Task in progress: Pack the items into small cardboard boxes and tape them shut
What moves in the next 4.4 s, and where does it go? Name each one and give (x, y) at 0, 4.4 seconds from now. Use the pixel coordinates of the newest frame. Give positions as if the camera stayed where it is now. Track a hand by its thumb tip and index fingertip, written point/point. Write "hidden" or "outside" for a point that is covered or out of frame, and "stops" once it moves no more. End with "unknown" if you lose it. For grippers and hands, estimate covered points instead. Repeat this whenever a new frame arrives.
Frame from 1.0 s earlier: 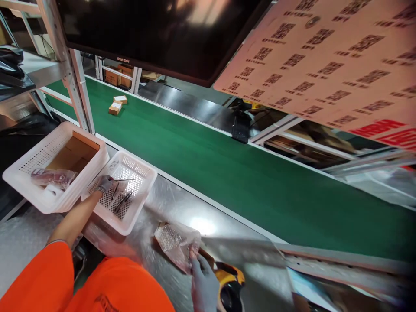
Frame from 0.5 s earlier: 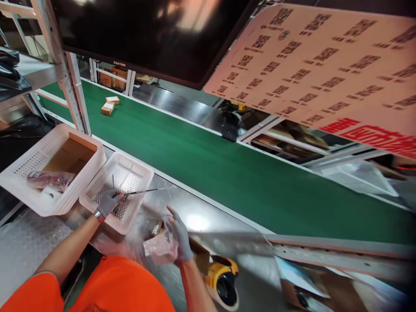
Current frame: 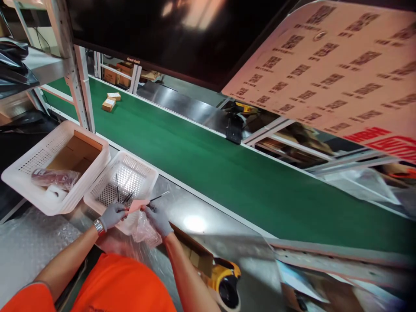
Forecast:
clear bubble wrap pouch: (144, 226) (90, 194)
bunch of thin dark pens: (147, 202) (119, 204)
left hand: (131, 213)/(129, 214) (81, 200)/(80, 207)
right hand: (141, 203)/(140, 208) (122, 201)/(123, 198)

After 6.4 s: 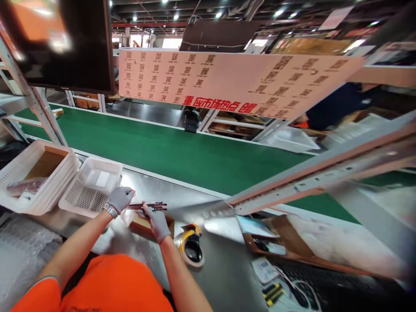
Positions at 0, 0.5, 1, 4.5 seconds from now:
clear bubble wrap pouch: (125, 217) (136, 213) (136, 209) hidden
left hand: (132, 191)/(134, 195) (142, 191)/(143, 198) (139, 190)/(139, 197) (140, 228)/(135, 218)

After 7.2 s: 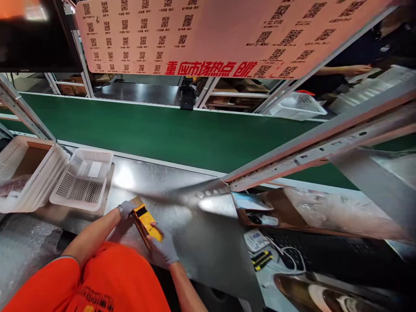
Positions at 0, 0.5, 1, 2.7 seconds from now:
yellow tape dispenser: (149, 225) (150, 227) (150, 226) (161, 228)
left hand: (146, 204)/(139, 210) (132, 198)/(130, 203) (137, 200)/(130, 205) (123, 210)/(133, 199)
right hand: (147, 235)/(149, 225) (148, 236)/(149, 228) (151, 238)/(151, 229) (166, 241)/(160, 227)

